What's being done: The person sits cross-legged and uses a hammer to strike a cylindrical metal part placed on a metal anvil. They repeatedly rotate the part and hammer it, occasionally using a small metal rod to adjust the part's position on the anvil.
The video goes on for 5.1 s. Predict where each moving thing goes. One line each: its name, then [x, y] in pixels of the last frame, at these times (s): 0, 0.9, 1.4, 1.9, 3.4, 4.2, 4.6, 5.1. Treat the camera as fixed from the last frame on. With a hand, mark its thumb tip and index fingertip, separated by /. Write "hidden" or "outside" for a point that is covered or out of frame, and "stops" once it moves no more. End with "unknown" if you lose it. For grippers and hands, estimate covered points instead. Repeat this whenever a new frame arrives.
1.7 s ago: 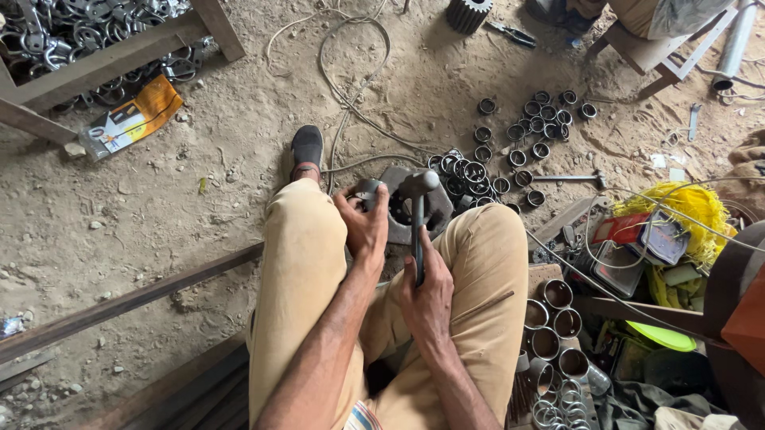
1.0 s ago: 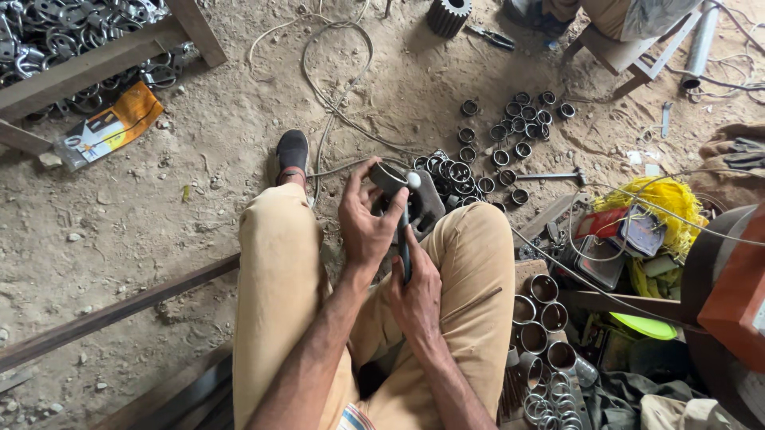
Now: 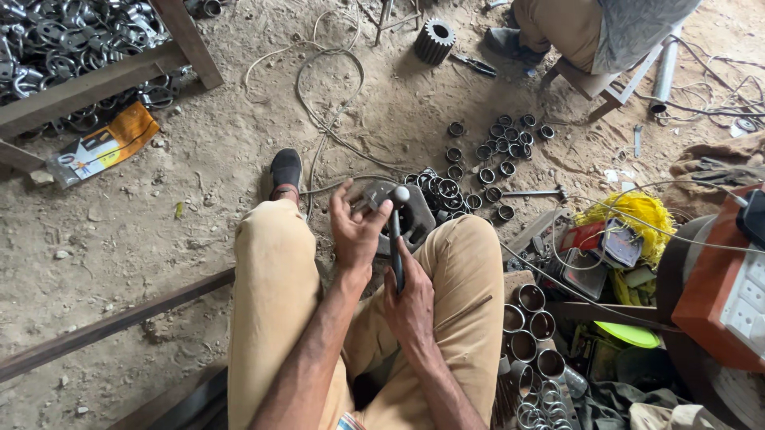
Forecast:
steel hammer with dark handle: [396, 235] [402, 235] [398, 235] [405, 236] [402, 233] [410, 247] [479, 299] [470, 325]
short cylindrical metal sleeve: [375, 198] [369, 213] [371, 210] [368, 208] [357, 203] [338, 224] [409, 307] [403, 296]
left hand: [386, 207]/[352, 183] [390, 219]/[362, 189] [391, 221]/[360, 189] [381, 215]/[351, 191] [374, 201]/[346, 187] [328, 208]/[340, 206] [425, 306]/[418, 297] [421, 294]/[411, 283]
right hand: [390, 269]/[403, 238] [396, 272]/[413, 240] [396, 273]/[409, 239] [397, 273]/[417, 242] [395, 269]/[409, 237] [394, 289]/[419, 252] [462, 346]/[492, 300] [448, 359]/[479, 317]

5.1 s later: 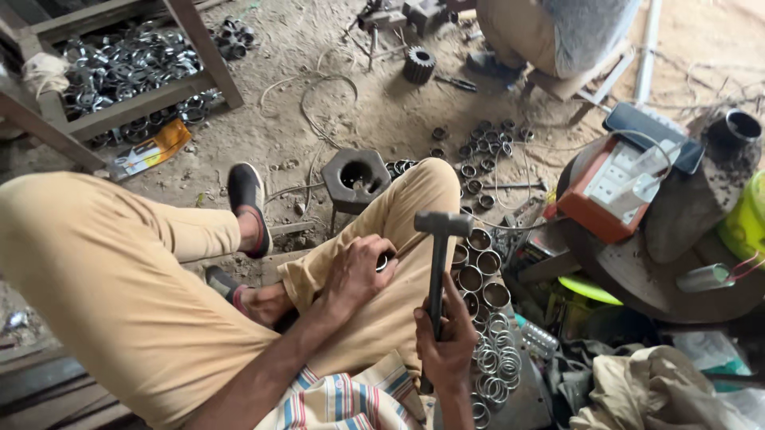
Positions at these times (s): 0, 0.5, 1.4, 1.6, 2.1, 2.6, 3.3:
steel hammer with dark handle: [438, 281] [463, 295] [488, 349] [495, 365] [459, 342] [455, 312] outside
short cylindrical metal sleeve: [381, 262] [407, 274] hidden hidden [393, 315] [363, 279] [329, 260]
thin rusty metal rod: [411, 245] [411, 245] [411, 245] [411, 245] [404, 251] [398, 257] [353, 239]
left hand: [397, 259]/[389, 250] [426, 269]/[415, 259] [455, 353]/[456, 343] [449, 363]/[456, 354] [411, 332]/[423, 313] [382, 285]/[383, 270] [350, 262]/[350, 250]
right hand: [418, 311]/[445, 274] [443, 330]/[468, 305] [453, 388]/[494, 369] [454, 399]/[496, 380] [434, 385]/[478, 366] [433, 357]/[473, 325] outside

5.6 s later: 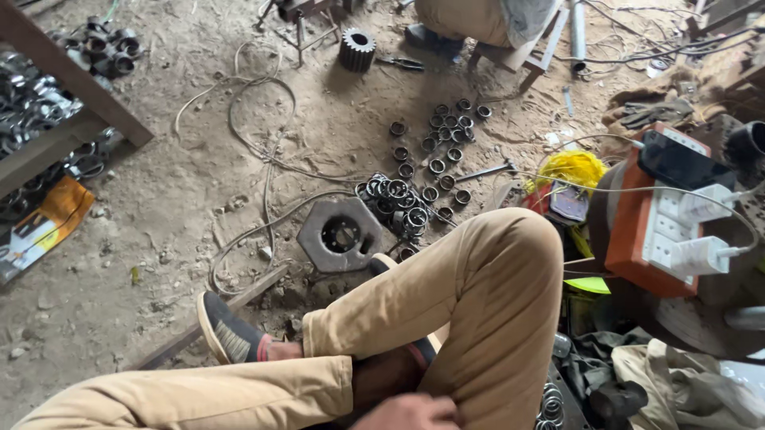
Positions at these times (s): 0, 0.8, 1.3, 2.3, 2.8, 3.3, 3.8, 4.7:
steel hammer with dark handle: hidden [336, 235] [331, 258] [324, 272] stops
short cylindrical metal sleeve: hidden [253, 251] [319, 256] [328, 260] [324, 258] [321, 259] [306, 250] [313, 256]
left hand: outside [280, 244]/[242, 234] [334, 271]/[309, 232] [333, 278]/[312, 233] [328, 278]/[312, 233] [333, 277]/[318, 244] [280, 257]/[307, 237] [308, 273]/[310, 243]
right hand: [572, 406]/[586, 388] [352, 254]/[348, 212] [350, 260]/[341, 230] [343, 246]/[326, 244] [339, 252]/[326, 248] [339, 255]/[328, 252] [333, 251]/[325, 229] [322, 284]/[309, 239]

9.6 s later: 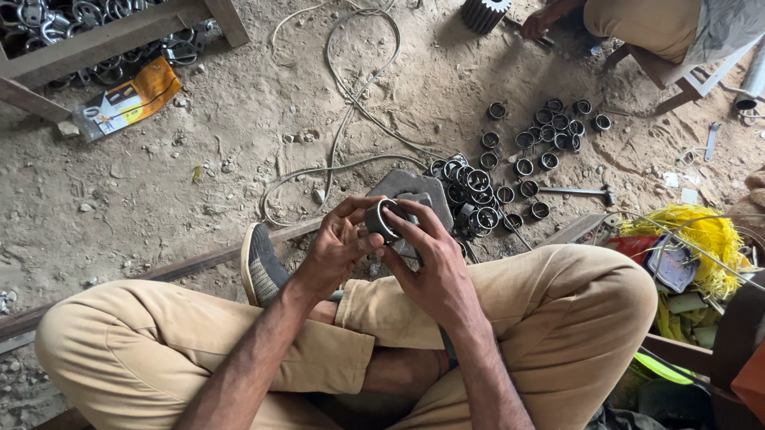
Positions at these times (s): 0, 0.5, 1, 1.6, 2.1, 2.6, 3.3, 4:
left hand: [380, 239]/[383, 202] [377, 238]/[382, 202] [378, 237]/[383, 203] [376, 237]/[381, 201] [376, 238]/[380, 203] [378, 238]/[383, 203] [364, 218]/[380, 207] [374, 228]/[376, 219]
right hand: [379, 251]/[383, 210] [376, 255]/[382, 212] [378, 252]/[385, 207] [381, 253]/[386, 211] [382, 254]/[384, 210] [377, 252]/[383, 211] [380, 250]/[391, 215] [371, 262]/[405, 186]

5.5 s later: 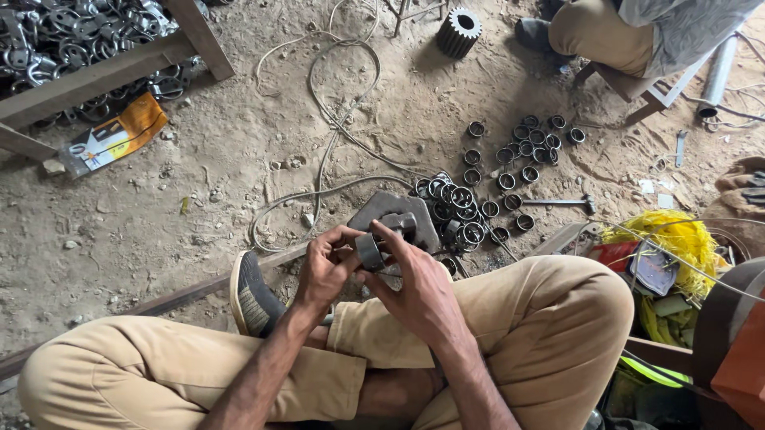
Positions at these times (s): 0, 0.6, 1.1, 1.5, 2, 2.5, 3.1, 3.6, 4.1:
short cylindrical metal sleeve: [371, 251] [372, 250] [376, 250] [368, 257] [370, 256] [374, 254] [391, 230] [390, 234] [368, 238]
left hand: [362, 251]/[366, 240] [367, 256]/[371, 240] [368, 253]/[374, 239] [356, 260]/[366, 247] [362, 258]/[374, 244] [368, 257]/[373, 237] [358, 231]/[366, 221] [389, 268]/[380, 215] [384, 255]/[359, 215]
right hand: [359, 280]/[378, 219] [364, 278]/[378, 224] [365, 275]/[381, 223] [360, 285]/[373, 229] [360, 285]/[374, 229] [361, 283]/[378, 229] [395, 243]/[403, 214] [403, 236]/[401, 219] [392, 249]/[408, 219]

